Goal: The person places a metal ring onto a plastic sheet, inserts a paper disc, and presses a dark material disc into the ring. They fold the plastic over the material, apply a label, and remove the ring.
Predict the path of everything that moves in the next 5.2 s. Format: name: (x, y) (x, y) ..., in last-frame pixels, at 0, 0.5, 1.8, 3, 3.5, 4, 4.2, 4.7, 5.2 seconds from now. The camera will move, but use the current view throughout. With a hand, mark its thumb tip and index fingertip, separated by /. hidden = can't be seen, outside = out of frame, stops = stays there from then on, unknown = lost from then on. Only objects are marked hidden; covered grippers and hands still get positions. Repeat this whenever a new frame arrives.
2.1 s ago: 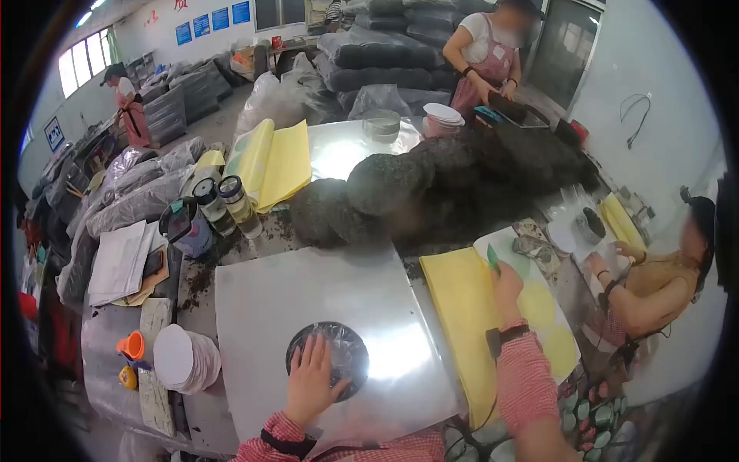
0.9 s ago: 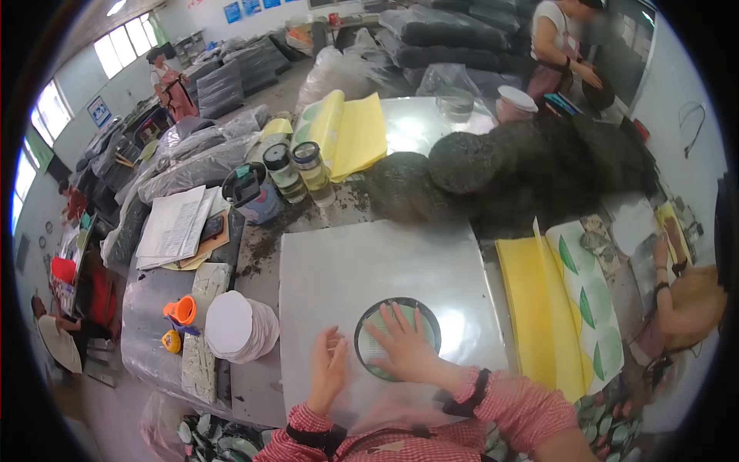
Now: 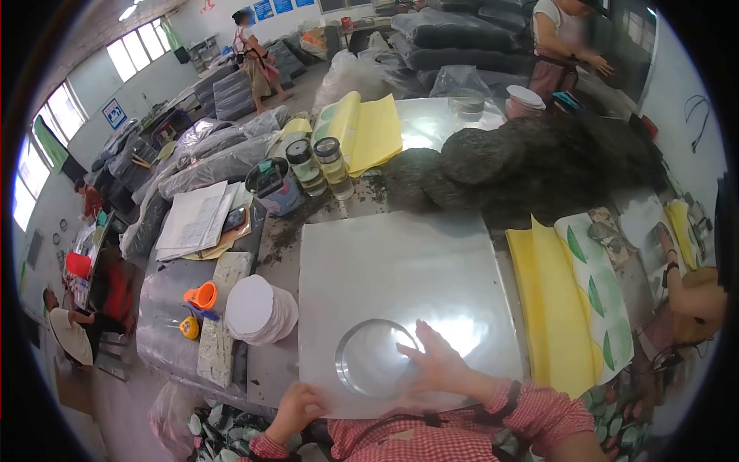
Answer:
metal ring: (376, 358) (345, 415) (406, 311) stops
dark material disc: (477, 156) (477, 156) (405, 229) (407, 310) stops
clear plastic sheet: (404, 312) (404, 305) (404, 306) (403, 307) (402, 309) (396, 290) (395, 291) (399, 288) (412, 307)
white paper disc: hidden (247, 304) (396, 296) hidden hidden hidden hidden hidden hidden
left hand: (326, 404)/(321, 397) (317, 379)/(317, 377) (393, 343)/(397, 334) (382, 403)/(373, 383) (369, 396)/(356, 376) (409, 329)/(391, 308) (374, 326)/(340, 307) (403, 312)/(385, 284) (416, 327)/(415, 293)
right hand: (406, 376)/(405, 350) (387, 431)/(379, 415) (444, 275)/(425, 265) (476, 334)/(507, 302) (493, 330)/(497, 323) (415, 300)/(436, 260) (410, 311)/(401, 290) (402, 306)/(395, 291) (417, 321)/(411, 309)

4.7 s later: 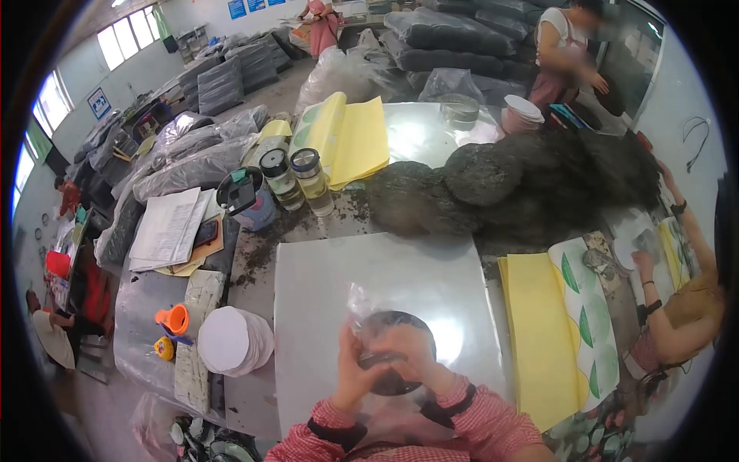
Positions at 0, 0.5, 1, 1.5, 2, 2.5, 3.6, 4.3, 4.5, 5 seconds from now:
metal ring: (389, 344) (389, 344) (389, 344) (389, 344) (389, 344) (389, 344) (360, 407) (340, 418) (385, 333) (382, 336)
clear plastic sheet: (383, 335) (397, 349) (407, 348) (411, 351) (408, 349) (399, 347) hidden hidden hidden hidden
round green label: hidden hidden (602, 369) (609, 368) (610, 337) (392, 348) hidden hidden hidden hidden
left hand: (388, 359)/(368, 327) (401, 369)/(400, 334) (413, 367)/(400, 328) (411, 369)/(401, 331) (415, 369)/(400, 326) (417, 376)/(415, 345) (326, 427)/(319, 416) (300, 416)/(299, 414) (319, 431)/(321, 428) (244, 362)/(240, 357)
right hand: (387, 357)/(379, 337) (402, 362)/(396, 349) (583, 387)/(593, 378) (596, 377)/(601, 380) (591, 362)/(607, 351) (399, 372)/(408, 326) (365, 411)/(359, 392) (372, 451)/(370, 434) (404, 379)/(414, 363) (537, 210)/(534, 215)

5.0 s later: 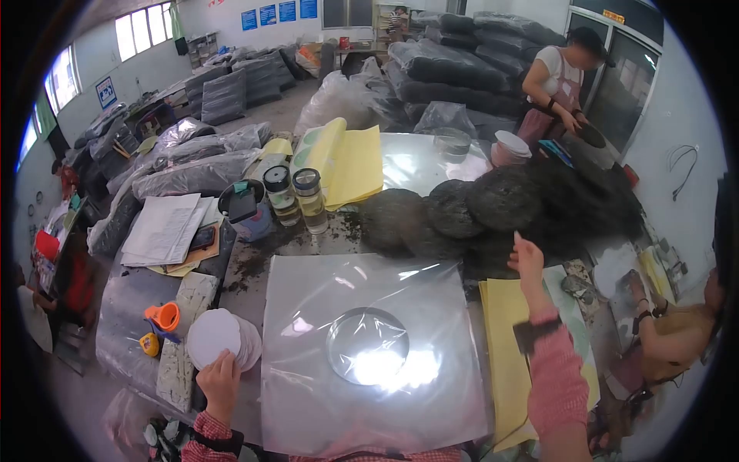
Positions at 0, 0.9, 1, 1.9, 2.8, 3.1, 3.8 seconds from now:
dark material disc: (505, 199) (368, 335) (367, 338) (370, 352) stops
clear plastic sheet: (369, 352) (369, 352) (369, 352) (369, 361) (366, 320) (365, 333) (375, 348)
left hand: (233, 362)/(230, 356) (359, 372)/(344, 318) (358, 373)/(348, 308) (332, 439)/(325, 425) (372, 367)/(356, 354) (336, 340)/(324, 319) (374, 354)/(356, 334)
right hand: (516, 236)/(514, 242) (390, 374)/(413, 314) (382, 358)/(383, 306) (443, 391)/(460, 368) (371, 350)/(387, 313) (366, 362)/(361, 344) (364, 371)/(366, 358)

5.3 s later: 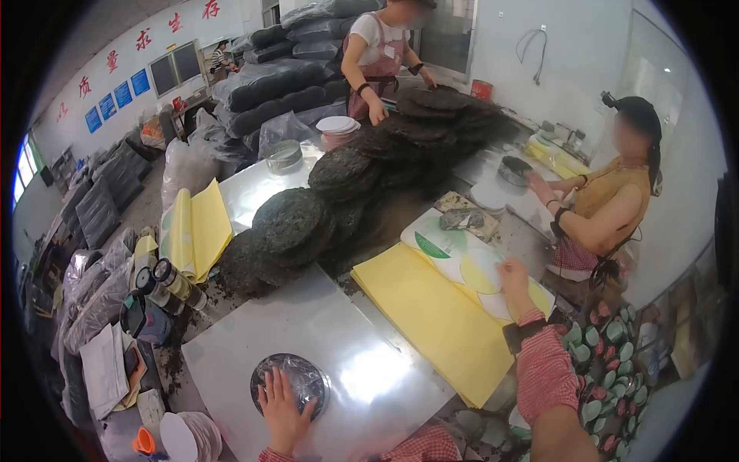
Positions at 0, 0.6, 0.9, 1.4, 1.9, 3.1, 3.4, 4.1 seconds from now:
metal ring: (289, 388) (289, 388) (289, 388) (314, 404) (296, 443) (279, 385) (279, 385) hidden
dark material disc: (289, 219) (289, 219) (289, 219) (289, 219) (289, 219) (289, 219) (285, 220) (268, 382)
clear plastic sheet: (293, 382) (284, 387) (284, 387) (282, 397) hidden hidden hidden hidden
round green label: (485, 266) (282, 387) (270, 385) (276, 398) hidden hidden hidden hidden
left hand: (314, 400)/(281, 374) (311, 400)/(294, 379) (284, 400)/(264, 379) (284, 431)/(267, 413) outside (204, 455)/(193, 448) (202, 446)/(195, 441) (276, 409)/(244, 381)
right hand: (500, 265)/(504, 264) (307, 414)/(292, 376) (274, 402)/(262, 367) (288, 404)/(271, 369) (318, 451)/(291, 427) (379, 280)/(378, 271) (293, 243)/(286, 231) (294, 414)/(263, 381)

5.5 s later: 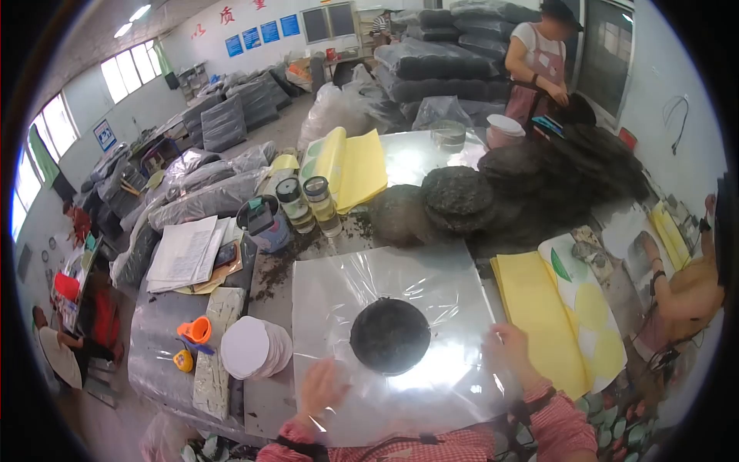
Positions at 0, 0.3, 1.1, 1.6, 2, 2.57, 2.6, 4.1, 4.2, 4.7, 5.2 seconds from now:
metal ring: hidden hidden hidden hidden hidden hidden hidden (409, 353) (444, 353) (378, 376) (367, 429)
clear plastic sheet: (393, 341) (396, 320) (390, 329) (397, 331) (402, 334) (403, 337) (403, 337) (399, 343) (397, 344) hidden hidden
round green label: (568, 262) (568, 262) (568, 262) (568, 262) (563, 259) (565, 261) (564, 259) (397, 342) (392, 344) hidden hidden
left hand: (350, 382)/(334, 362) (396, 356)/(384, 339) (384, 332)/(371, 320) (402, 355)/(400, 323) (406, 347)/(401, 324) (399, 352)/(408, 325) (402, 352)/(408, 325) (384, 358)/(378, 333) (411, 367)/(409, 340) (342, 407)/(341, 401) (331, 421)/(331, 418)
right hand: (486, 341)/(492, 327) (426, 350)/(444, 308) (387, 331)/(382, 309) (398, 344)/(401, 345) (552, 274)/(558, 265) (561, 265)/(562, 263) (561, 262)/(562, 261) (384, 371)/(372, 339) (389, 368)/(378, 338) (377, 385)/(372, 367) (402, 445)/(400, 427)

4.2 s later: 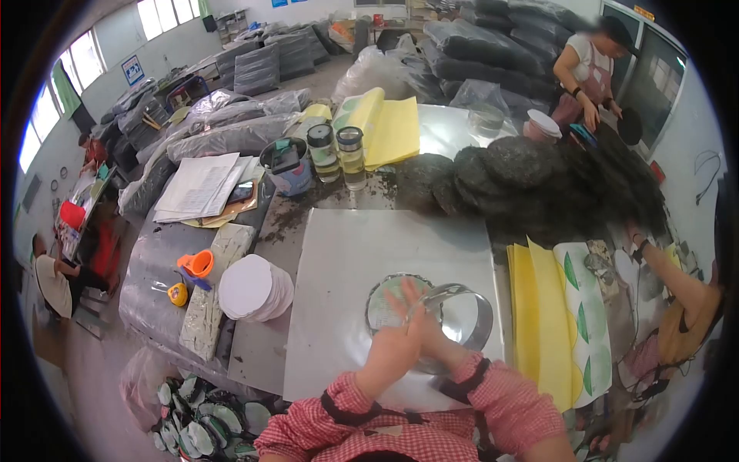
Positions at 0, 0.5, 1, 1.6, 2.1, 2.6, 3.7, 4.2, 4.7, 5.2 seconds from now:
metal ring: (450, 327) (378, 339) (359, 392) (394, 295) (394, 295) (394, 295) hidden hidden hidden hidden
dark material disc: hidden hidden hidden hidden (554, 152) (500, 183) (392, 296) (405, 303) stops
clear plastic sheet: hidden (398, 306) (405, 306) (400, 303) (400, 303) (400, 303) (400, 303) (402, 307) (413, 288) (403, 284)
white paper disc: hidden hidden (246, 287) (246, 284) (248, 283) (399, 292) hidden hidden hidden hidden
left hand: (415, 334)/(419, 306) (334, 365)/(333, 359) (319, 378)/(320, 375) (261, 307)/(251, 291) (265, 312)/(260, 303) (388, 331)/(392, 322) (382, 317)/(385, 287) (307, 320)/(308, 309) (409, 345)/(408, 308) (409, 316)/(379, 261)
right hand: (389, 333)/(386, 299) (376, 348)/(375, 327) (390, 416)/(391, 396) (440, 426)/(429, 411) (566, 172)/(573, 149) (544, 234)/(540, 216) (399, 299)/(400, 283) (499, 308)/(515, 280) (412, 357)/(442, 309) (409, 322)/(407, 304)

